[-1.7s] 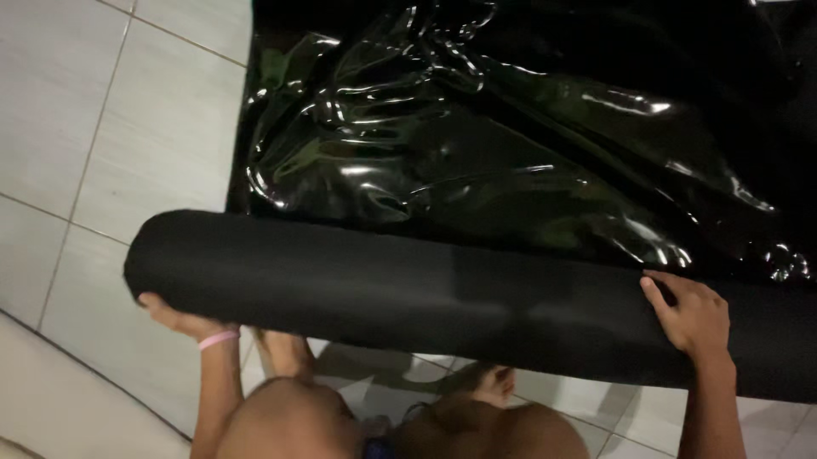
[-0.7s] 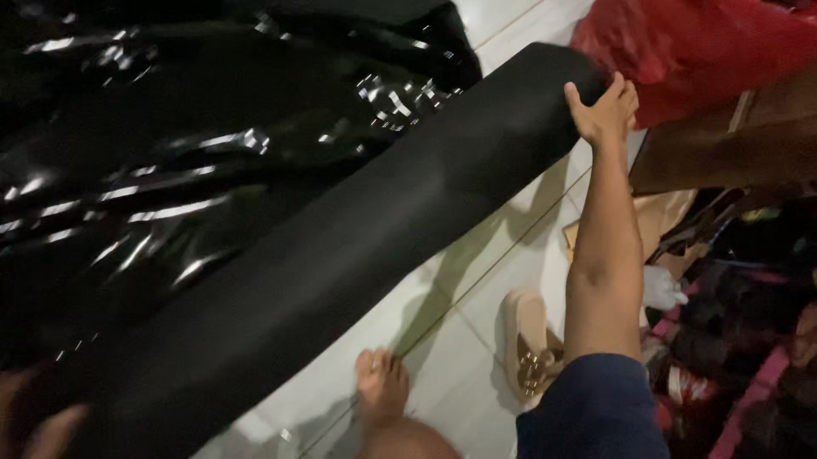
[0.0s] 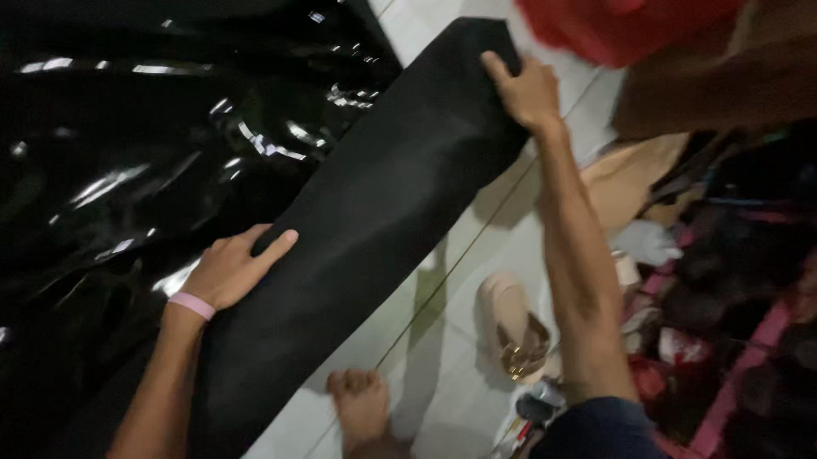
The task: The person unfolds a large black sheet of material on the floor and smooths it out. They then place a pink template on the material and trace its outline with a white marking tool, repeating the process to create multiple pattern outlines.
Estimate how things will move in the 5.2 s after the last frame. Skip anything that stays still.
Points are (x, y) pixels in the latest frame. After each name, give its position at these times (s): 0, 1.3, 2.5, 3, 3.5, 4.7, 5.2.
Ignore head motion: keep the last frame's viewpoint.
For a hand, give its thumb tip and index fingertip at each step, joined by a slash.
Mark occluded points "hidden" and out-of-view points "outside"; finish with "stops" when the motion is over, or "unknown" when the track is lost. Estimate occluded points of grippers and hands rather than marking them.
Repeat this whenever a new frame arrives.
large glossy black sheet on a roll: (243, 191) outside (36, 383) (51, 280) (78, 239) (74, 340) (6, 377)
left hand: (296, 234)/(273, 229) outside (5, 430)/outside (128, 189)/(56, 184) (154, 208)/(94, 196) unknown
right hand: (481, 53)/(507, 58) (303, 233)/(339, 196) (170, 102)/(113, 33) outside outside (66, 36)/outside (59, 34)/outside

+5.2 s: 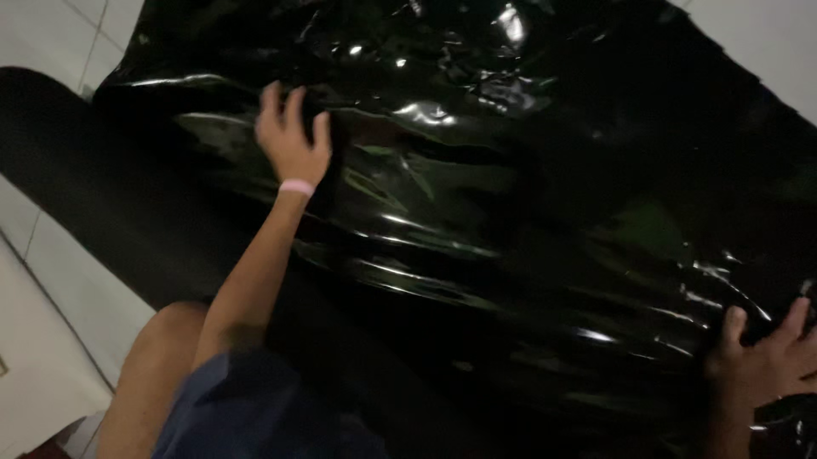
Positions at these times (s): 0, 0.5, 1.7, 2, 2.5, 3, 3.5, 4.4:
large glossy black sheet on a roll: (421, 217) (413, 221) (425, 283) (522, 343) (569, 293) (569, 299) (569, 299) (508, 273)
left hand: (332, 115)/(309, 87) (332, 121)/(295, 94) (321, 345)/(334, 325) (637, 344)/(652, 323) (723, 238)/(758, 186) (670, 259)/(691, 212) (642, 266)/(664, 217) (603, 265)/(614, 229)
right hand: (737, 307)/(800, 308) (696, 289)/(760, 285) outside outside outside (802, 313)/outside (813, 317)/outside outside/(678, 451)

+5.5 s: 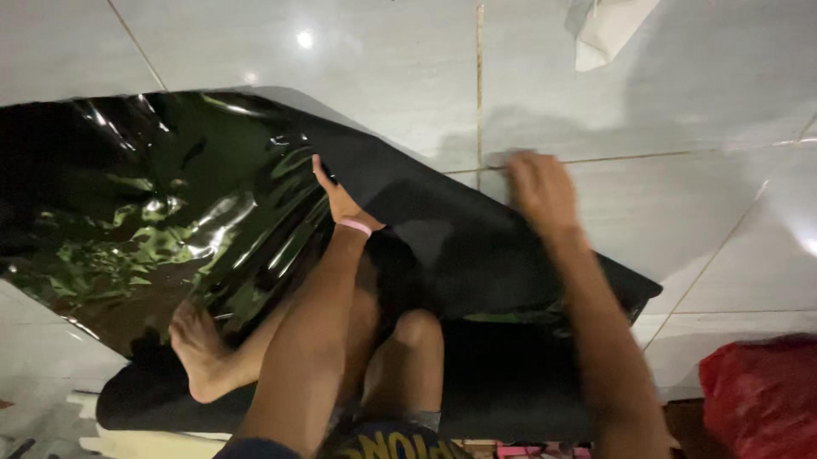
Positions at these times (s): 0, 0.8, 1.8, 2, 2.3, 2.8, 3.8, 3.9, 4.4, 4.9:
large glossy black sheet on a roll: (319, 268) (359, 253) (382, 260) (387, 261) (372, 262) (352, 230) (405, 224) stops
right hand: (515, 176)/(512, 165) (442, 225)/(454, 210) (396, 245)/(399, 234) (401, 244)/(402, 235) (376, 226)/(396, 224) (271, 142)/(269, 114) outside outside outside outside

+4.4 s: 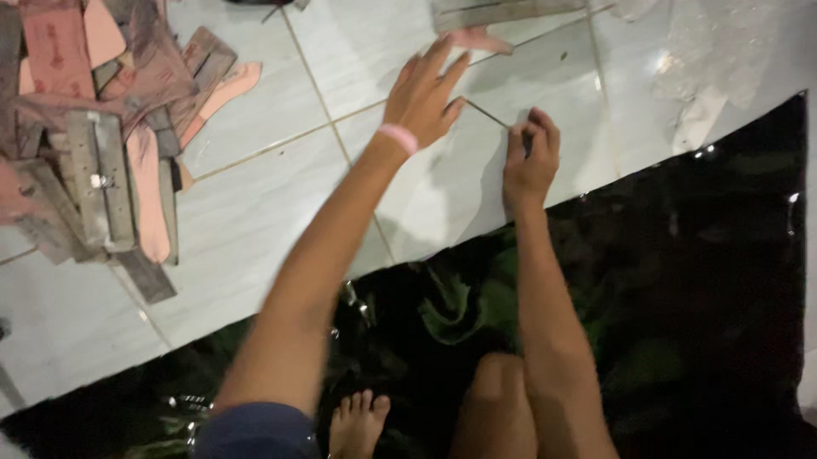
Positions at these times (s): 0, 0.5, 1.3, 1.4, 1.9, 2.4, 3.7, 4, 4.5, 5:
pink Y-shaped template: (475, 41) (424, 119) (256, 258) (294, 277) (198, 382) (185, 411) stops
grey rectangular strip template: (504, 13) (439, 100) (274, 258) (293, 268) (312, 272) stops
thin marking pen: (492, 117) (499, 115) (451, 170) (446, 176) (419, 206) (431, 233) hidden hidden hidden hidden
tangled black offcut strips: (25, 352) (18, 367) stops
left hand: (464, 102)/(464, 41) (413, 156)/(392, 124) (332, 282)/(314, 256) (329, 295)/(305, 274) (232, 388)/(211, 365) outside outside outside outside (125, 369)/(88, 348)
right hand: (511, 117)/(519, 113) (500, 119)/(511, 114) (350, 285)/(357, 248) (315, 292)/(328, 252) (389, 223)/(420, 189) (448, 240)/(456, 212) (377, 405)/(386, 393) (351, 385)/(366, 364) (307, 384)/(293, 373) (287, 340)/(251, 328)

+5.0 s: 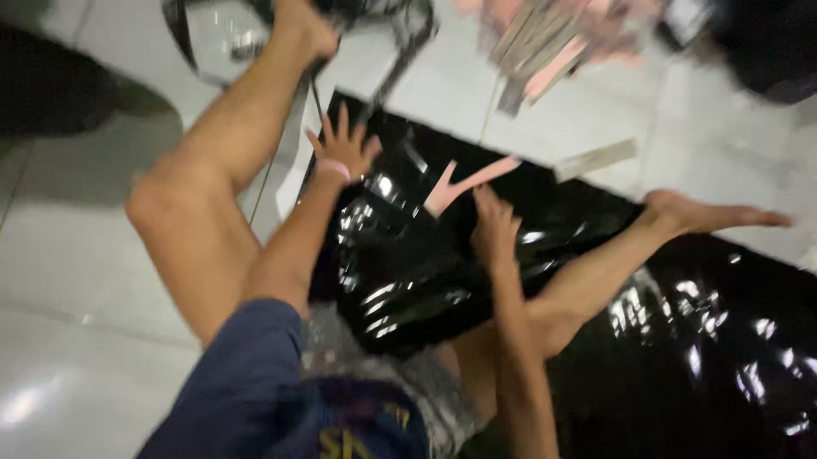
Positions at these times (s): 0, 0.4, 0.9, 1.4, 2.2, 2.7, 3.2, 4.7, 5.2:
pink Y-shaped template: (460, 186) (473, 187) (370, 165) (365, 161) (344, 139) (342, 141) (343, 139) (342, 140) (346, 131)
thin marking pen: hidden (538, 216) hidden hidden hidden hidden hidden (395, 128) (335, 205)
tangled black offcut strips: (338, 38) (338, 38) (338, 38) (283, 84) hidden hidden hidden hidden hidden
left hand: (384, 138)/(364, 110) (315, 135)/(319, 116) (356, 182)/(362, 144) (317, 92)/(288, 81) (333, 187)/(343, 139) (329, 212)/(353, 155) (329, 211)/(354, 157) (358, 209)/(396, 161) (404, 197)/(401, 156)
right hand: (480, 213)/(478, 181) (479, 210)/(490, 199) (390, 205)/(404, 190) (369, 211)/(407, 175) (351, 199)/(386, 155) (350, 201)/(386, 157) (351, 201)/(386, 155) (399, 153)/(391, 144) (340, 201)/(333, 204)

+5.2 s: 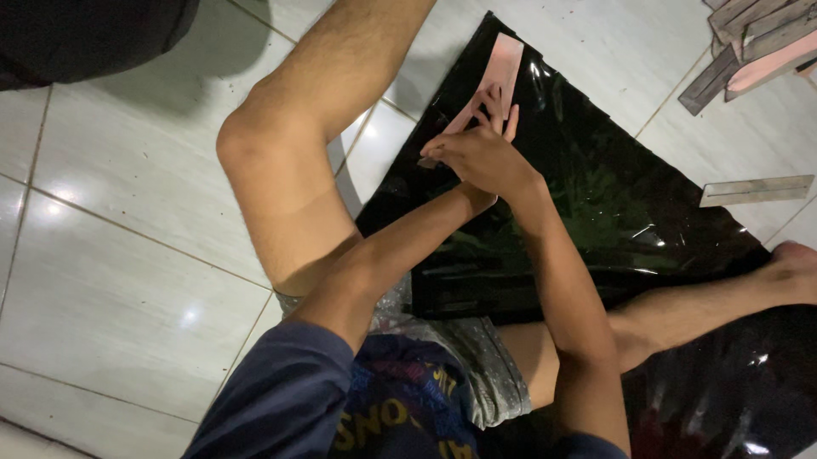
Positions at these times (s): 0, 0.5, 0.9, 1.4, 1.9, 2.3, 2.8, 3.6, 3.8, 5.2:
pink Y-shaped template: (485, 92) (485, 92) (485, 92) (485, 92) (485, 92) (485, 92) (485, 92) (485, 92) (485, 92) (493, 144)
thin marking pen: (431, 154) (449, 137) (513, 34) (548, 53) (514, 134) (428, 176) (442, 165) (508, 124) (522, 122) (558, 165)
left hand: (499, 148)/(518, 103) (440, 153)/(501, 107) (464, 137)/(509, 97) (464, 127)/(500, 101) (437, 140)/(500, 98) (428, 150)/(497, 86) (431, 151)/(494, 74) (421, 143)/(494, 101) (427, 129)/(499, 95) (436, 182)/(446, 141)
right hand: (439, 153)/(427, 151) (472, 137)/(454, 135) (525, 30)/(518, 26) (557, 56)/(552, 52) (524, 148)/(518, 142) (443, 192)/(431, 180) (463, 175)/(448, 165) (522, 141)/(510, 128) (536, 141)/(526, 135) (476, 169)/(520, 115)

